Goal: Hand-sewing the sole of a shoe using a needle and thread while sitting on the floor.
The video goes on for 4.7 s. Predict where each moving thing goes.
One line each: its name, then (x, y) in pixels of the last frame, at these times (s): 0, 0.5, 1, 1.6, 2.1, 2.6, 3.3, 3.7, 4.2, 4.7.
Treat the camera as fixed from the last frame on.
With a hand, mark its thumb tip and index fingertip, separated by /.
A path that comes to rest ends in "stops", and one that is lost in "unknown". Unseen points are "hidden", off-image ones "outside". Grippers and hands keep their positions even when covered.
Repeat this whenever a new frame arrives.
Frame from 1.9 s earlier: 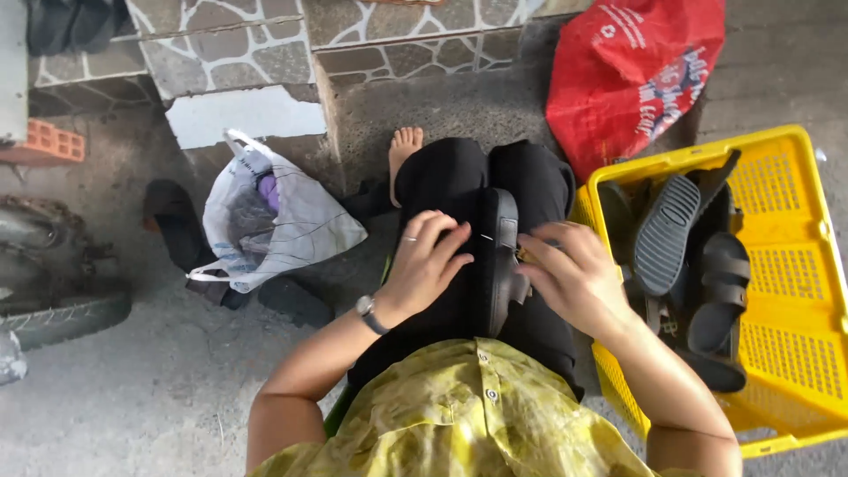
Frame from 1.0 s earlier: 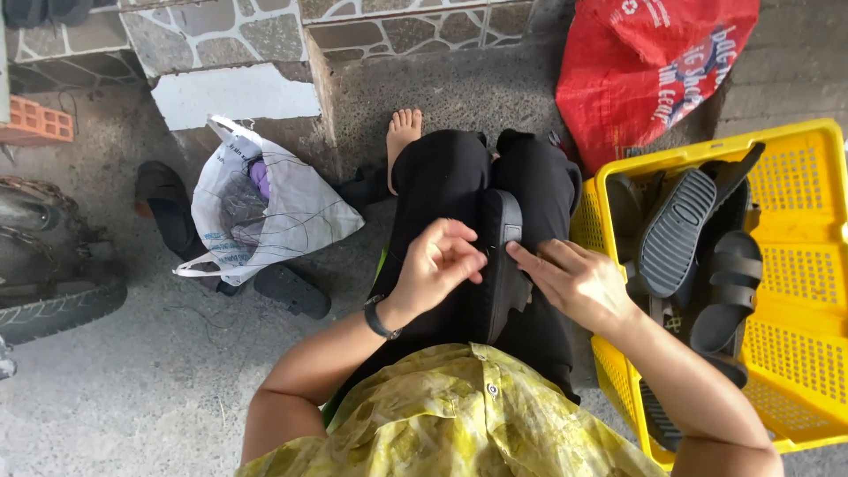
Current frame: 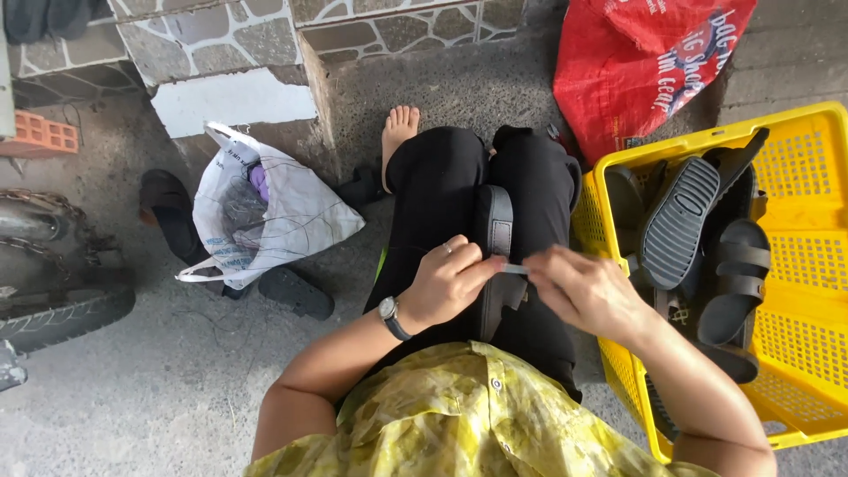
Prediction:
wooden-handled stitching awl: (522, 270) (516, 264) (511, 258) (533, 240) (503, 242) (503, 240) (499, 240) (497, 239) (521, 262) (723, 260)
left hand: (502, 261)/(500, 264) (500, 285)/(482, 245) (452, 217)/(479, 235) (448, 230)/(441, 214) (498, 264)/(481, 203) (495, 262)/(483, 203) (495, 266)/(469, 216) (471, 240)/(468, 223) (495, 247)/(510, 234) (493, 274)/(484, 264)
right hand: (534, 281)/(526, 273) (707, 220)/(697, 216) (516, 268)/(512, 256) (546, 250)/(544, 242) (530, 258)/(504, 240) (533, 254)/(504, 239) (502, 251)/(501, 240) (497, 254)/(499, 235) (556, 283)/(530, 260) (725, 262)/(701, 245)

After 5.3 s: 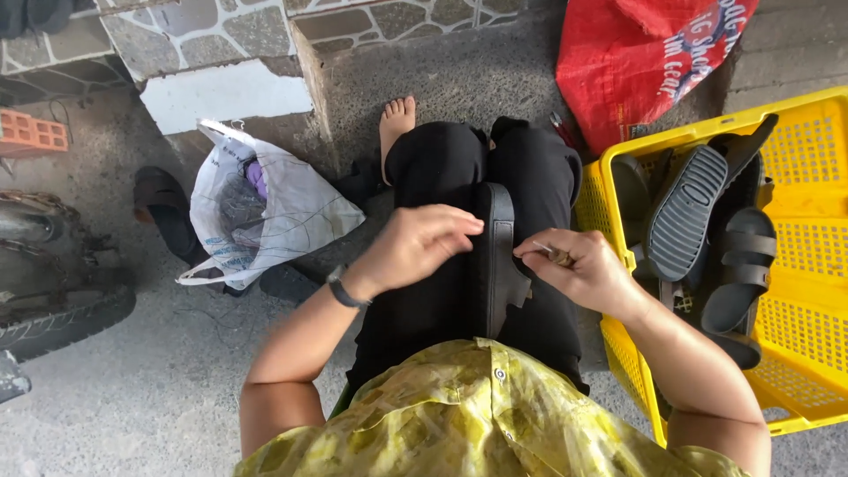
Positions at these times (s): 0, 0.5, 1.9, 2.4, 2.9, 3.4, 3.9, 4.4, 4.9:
wooden-handled stitching awl: (554, 253) (512, 237) (516, 237) (520, 239) (525, 241) (749, 229) (558, 246) (513, 233) (509, 226)
thin black thread: hidden hidden hidden (546, 258) (406, 250) (437, 239) (468, 228) (456, 218) hidden
left hand: (466, 235)/(476, 235) (430, 185)/(416, 194) (482, 264)/(477, 262) (512, 250)/(498, 223) (505, 260)/(506, 256) (495, 274)/(484, 255) (445, 208)/(470, 212) (429, 180)/(426, 185) (492, 244)/(486, 208)
right hand: (529, 261)/(521, 253) (537, 246)/(514, 229) (516, 249)/(511, 229) (572, 260)/(540, 229) (538, 257)/(531, 247) (555, 268)/(550, 246) (527, 255)/(526, 245) (534, 239)/(511, 221) (542, 240)/(511, 224)

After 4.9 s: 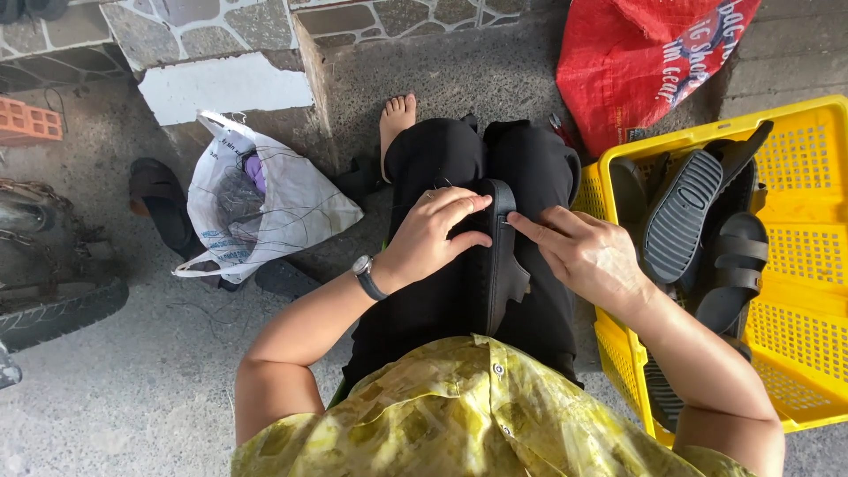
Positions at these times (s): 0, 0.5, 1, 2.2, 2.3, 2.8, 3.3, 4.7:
wooden-handled stitching awl: (511, 223) (510, 221) (510, 224) (524, 260) (709, 201) (556, 245) (531, 230) (514, 218)
left hand: (494, 241)/(488, 204) (499, 240)/(491, 208) (484, 249)/(471, 248) (507, 260)/(494, 260) (506, 264)/(493, 252) (434, 190)/(467, 210) (469, 224)/(439, 209) (496, 235)/(495, 199)
right hand: (544, 237)/(513, 221) (539, 239)/(511, 222) (514, 238)/(510, 220) (558, 264)/(544, 254) (645, 255)/(636, 230) (529, 253)/(523, 241) (519, 232)/(511, 220) (547, 224)/(515, 209)

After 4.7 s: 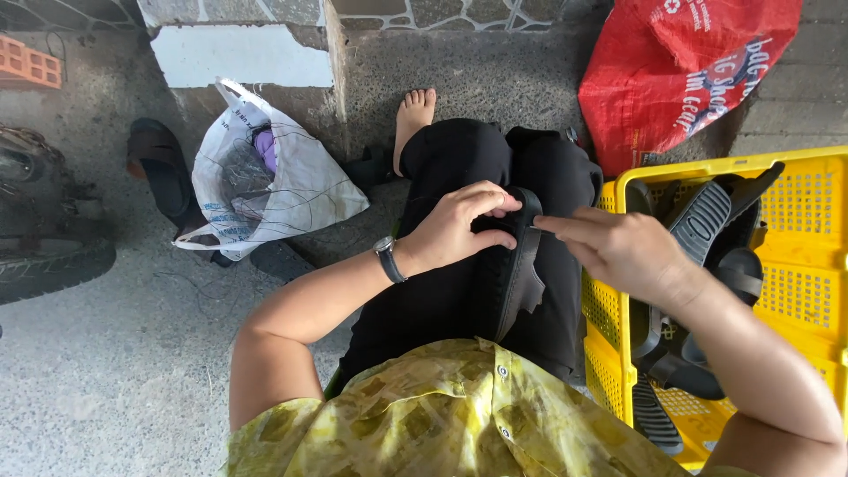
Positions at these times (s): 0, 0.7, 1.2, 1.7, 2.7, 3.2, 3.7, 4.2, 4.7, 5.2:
wooden-handled stitching awl: (537, 228) (544, 232) (547, 235) (573, 238) (534, 228) (527, 225) (531, 229) (557, 242) (546, 232) (545, 236)
left hand: (517, 243)/(521, 207) (531, 223)/(518, 208) (534, 241)/(519, 213) (531, 222)/(518, 214) (519, 245)/(518, 212) (522, 245)/(515, 209) (506, 235)/(499, 209) (535, 239)/(544, 235) (542, 244)/(538, 242) (518, 256)/(491, 221)
right hand: (570, 238)/(539, 220) (557, 246)/(550, 234) (555, 250)/(544, 227) (600, 261)/(580, 230) (569, 238)/(543, 228) (539, 232)/(529, 224) (539, 241)/(531, 222) (600, 265)/(567, 240) (557, 241)/(549, 234) (608, 246)/(595, 213)

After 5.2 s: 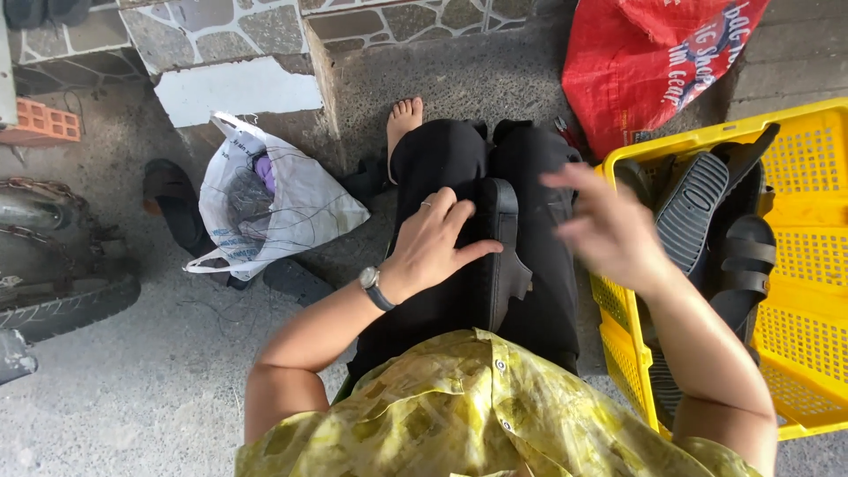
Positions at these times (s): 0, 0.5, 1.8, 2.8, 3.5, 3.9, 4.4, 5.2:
thin black thread: hidden (474, 217) hidden hidden hidden hidden hidden (535, 216)
left hand: (501, 247)/(471, 216) (450, 193)/(473, 200) (500, 239)/(495, 203) (501, 239)/(495, 206) (502, 238)/(495, 207) (502, 239)/(495, 207) (491, 240)/(470, 229) (507, 239)/(501, 218)
right hand: (581, 225)/(563, 195) (514, 205)/(510, 201) (546, 239)/(520, 225) (551, 242)/(526, 225) (547, 241)/(523, 225) (539, 238)/(516, 227) (518, 234)/(512, 220) (606, 258)/(575, 217)

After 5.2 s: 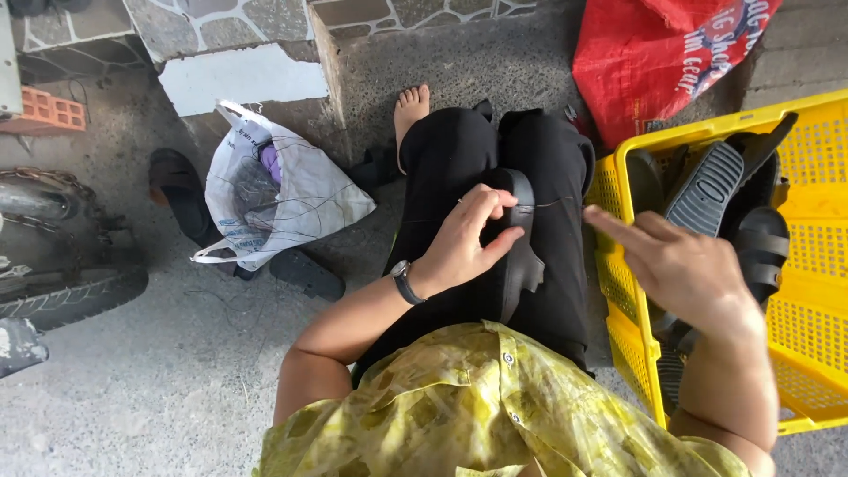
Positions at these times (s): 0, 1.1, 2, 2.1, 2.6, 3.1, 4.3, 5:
black slide sandal: (514, 246) (510, 253) (504, 248) (505, 246) (510, 246) (526, 227) (502, 228) (503, 160)
wooden-handled stitching awl: hidden (576, 296) (542, 296) (535, 290) (613, 208) hidden (546, 145) hidden
red thread snips: (576, 122) (576, 122) (576, 122) (576, 122) (576, 122) (572, 123) (502, 115) (497, 101)
thin black thread: (546, 205) (534, 254) hidden hidden hidden hidden hidden hidden
left hand: (518, 228)/(512, 206) (394, 176)/(389, 171) (494, 233)/(464, 206) (493, 233)/(453, 211) (462, 186)/(455, 148) (522, 221)/(530, 215) (478, 212)/(495, 202) (494, 181)/(504, 181)
right hand: (619, 249)/(588, 206) (555, 302)/(546, 294) (526, 282)/(516, 273) (525, 278)/(515, 271) (597, 199)/(604, 181) (560, 146)/(561, 137) (530, 152)/(539, 150) (508, 118)/(501, 110)

